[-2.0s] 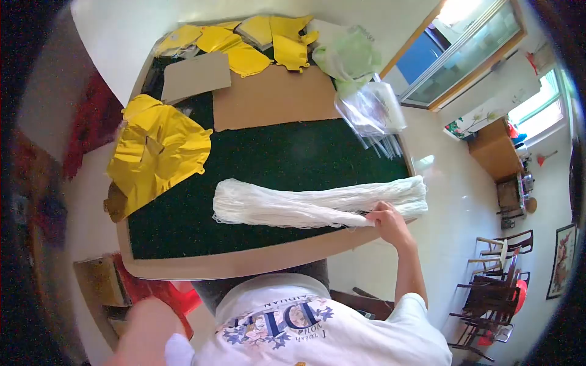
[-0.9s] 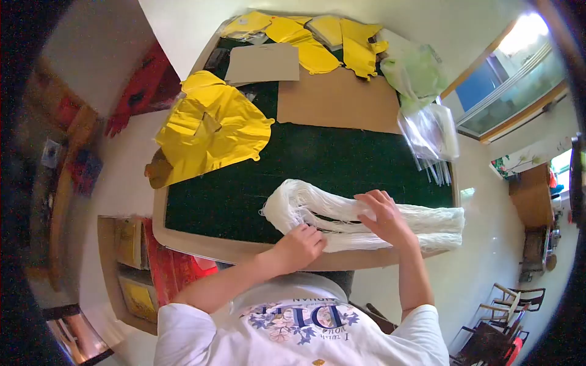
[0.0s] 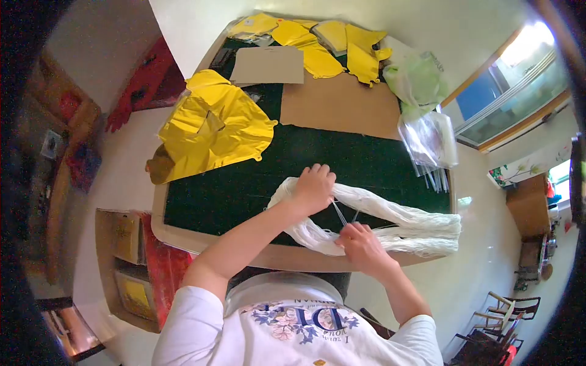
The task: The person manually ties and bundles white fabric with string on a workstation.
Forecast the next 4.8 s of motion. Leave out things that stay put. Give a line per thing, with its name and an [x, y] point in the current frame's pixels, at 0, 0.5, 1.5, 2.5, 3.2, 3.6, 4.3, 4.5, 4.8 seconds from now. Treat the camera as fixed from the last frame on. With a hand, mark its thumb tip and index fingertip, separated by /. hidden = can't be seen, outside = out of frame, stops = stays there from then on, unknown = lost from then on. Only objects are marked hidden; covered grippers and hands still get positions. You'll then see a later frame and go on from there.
large hank of white string: [353, 199] [357, 188] [353, 189] [350, 201] [225, 189] [245, 174] [262, 196] [276, 226] [290, 228]
single white string: hidden [351, 204] [350, 149] hidden hidden hidden [243, 172] stops
left hand: [329, 197]/[331, 181] [334, 184]/[330, 173] [334, 176]/[334, 163] [327, 216]/[328, 197] [312, 193]/[309, 177] [272, 165]/[270, 184] [229, 156]/[233, 179] [212, 165]/[215, 183] [226, 196]/[226, 217]
right hand: [345, 246]/[339, 239] [371, 218]/[362, 207] [362, 141]/[365, 137] [484, 189]/[477, 181] [59, 148]/[69, 147] [140, 178]/[142, 168] [256, 231]/[267, 169] [307, 257]/[300, 229] [421, 216]/[419, 203]

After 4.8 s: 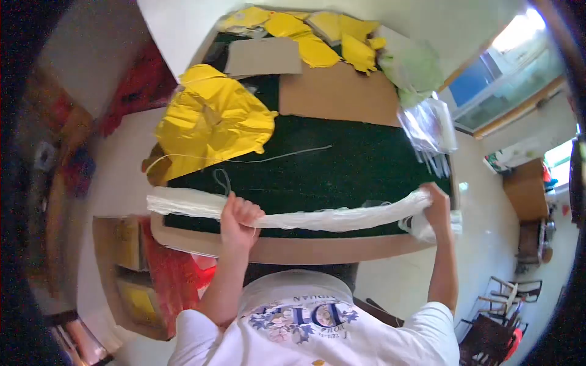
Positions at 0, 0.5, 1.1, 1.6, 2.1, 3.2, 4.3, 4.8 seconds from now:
large hank of white string: [298, 221] [317, 219] [295, 211] stops
single white string: [252, 161] [252, 161] [252, 161] [144, 167] [50, 214] [132, 71] [333, 52] [349, 172]
left hand: [229, 191]/[231, 214] [275, 202]/[285, 205] [157, 162]/[149, 154] [143, 173]/[142, 177] [80, 161]/[80, 168] unknown
right hand: [427, 201]/[424, 188] [475, 211]/[478, 205] [297, 178]/[296, 173] [305, 196]/[303, 192] [304, 196]/[303, 192] outside [286, 60]/[264, 22] [293, 202]/[285, 190]

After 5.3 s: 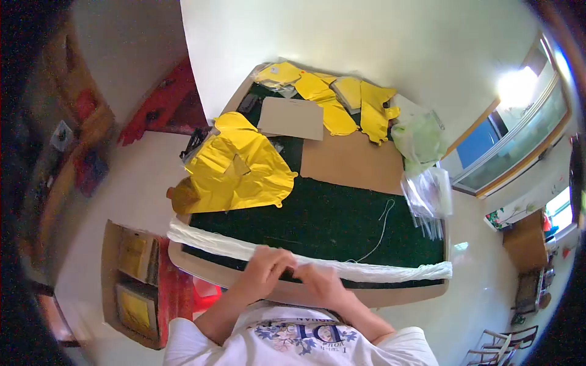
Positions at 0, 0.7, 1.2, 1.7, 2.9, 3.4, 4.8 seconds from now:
single white string: [348, 261] [258, 272] [274, 283] [314, 284] [308, 261] [308, 264] [311, 270]
left hand: [289, 267]/[291, 273] [246, 263]/[248, 266] [273, 290]/[279, 292] [299, 287]/[302, 290] [305, 261]/[302, 263] [305, 263]/[307, 268] [302, 269]/[303, 263]
right hand: [298, 282]/[295, 274] [277, 296]/[276, 290] [287, 296]/[281, 288] [311, 283]/[313, 270] [313, 265]/[311, 260] [310, 269]/[309, 262] [318, 270]/[318, 267]

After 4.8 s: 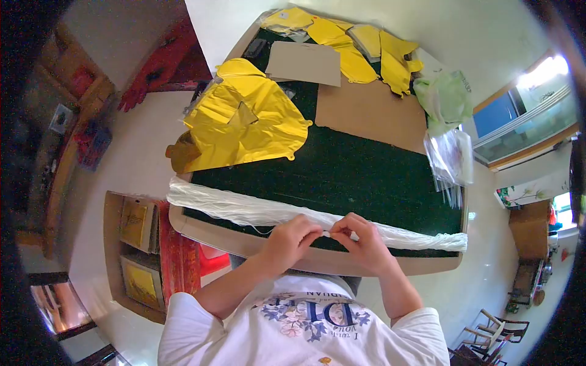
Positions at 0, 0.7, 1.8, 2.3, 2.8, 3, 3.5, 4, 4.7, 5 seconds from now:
single white string: [327, 234] [334, 238] [327, 232] [328, 227] [445, 210] stops
left hand: [317, 234]/[319, 228] [327, 239]/[328, 235] [321, 230]/[319, 226] [323, 231]/[329, 225] [301, 242]/[314, 233] stops
right hand: [336, 236]/[337, 232] [333, 230]/[333, 226] [330, 228]/[331, 224] [335, 228]/[339, 226] [450, 210]/[452, 205] [453, 184]/[454, 174] [445, 162]/[451, 161] [461, 160]/[465, 162] [460, 184]/[466, 181] [464, 191]/[464, 195]

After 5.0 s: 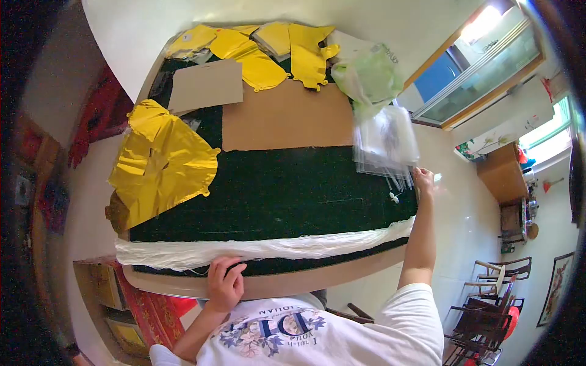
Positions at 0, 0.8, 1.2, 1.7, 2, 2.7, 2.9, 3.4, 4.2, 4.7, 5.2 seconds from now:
single white string: hidden hidden hidden hidden hidden hidden hidden [271, 246] [229, 293] [253, 287] [247, 281]
left hand: [237, 274]/[243, 266] [238, 272]/[242, 265] [238, 273]/[243, 265] [237, 273]/[241, 266] [241, 273]/[244, 262] [225, 274]/[225, 263] [245, 267]/[248, 257] [272, 258]/[268, 254] [183, 297]/[185, 299] [250, 312]/[255, 313] [243, 287]/[251, 291]
right hand: [414, 168]/[414, 171] [413, 154]/[418, 153] [378, 163]/[380, 139] [368, 162]/[374, 138] [328, 197]/[328, 192] [280, 239]/[281, 237] [283, 236]/[282, 235] [274, 253]/[273, 237] [276, 297]/[271, 296] [259, 259]/[257, 254] [259, 288]/[251, 276]

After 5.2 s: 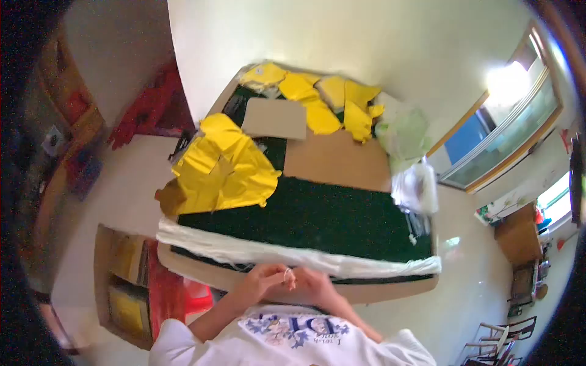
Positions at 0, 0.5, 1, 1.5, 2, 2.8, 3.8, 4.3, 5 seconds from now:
single white string: [289, 275] [289, 270] [286, 274] [305, 263] [305, 276] [302, 274] [294, 266] [296, 267] [301, 267]
left hand: [289, 275]/[294, 280] [286, 265]/[287, 269] [286, 266]/[288, 267] [299, 265]/[303, 265] [297, 276]/[299, 274] [294, 276]/[296, 273] [292, 269]/[291, 265] [285, 261]/[288, 259] [291, 265]/[294, 258]
right hand: [293, 287]/[290, 275] [287, 287]/[282, 270] [294, 288]/[290, 282] [303, 280]/[303, 271] [301, 277]/[303, 269] [302, 282]/[300, 271] [298, 272]/[297, 263] [305, 272]/[305, 269] [310, 265]/[311, 262]

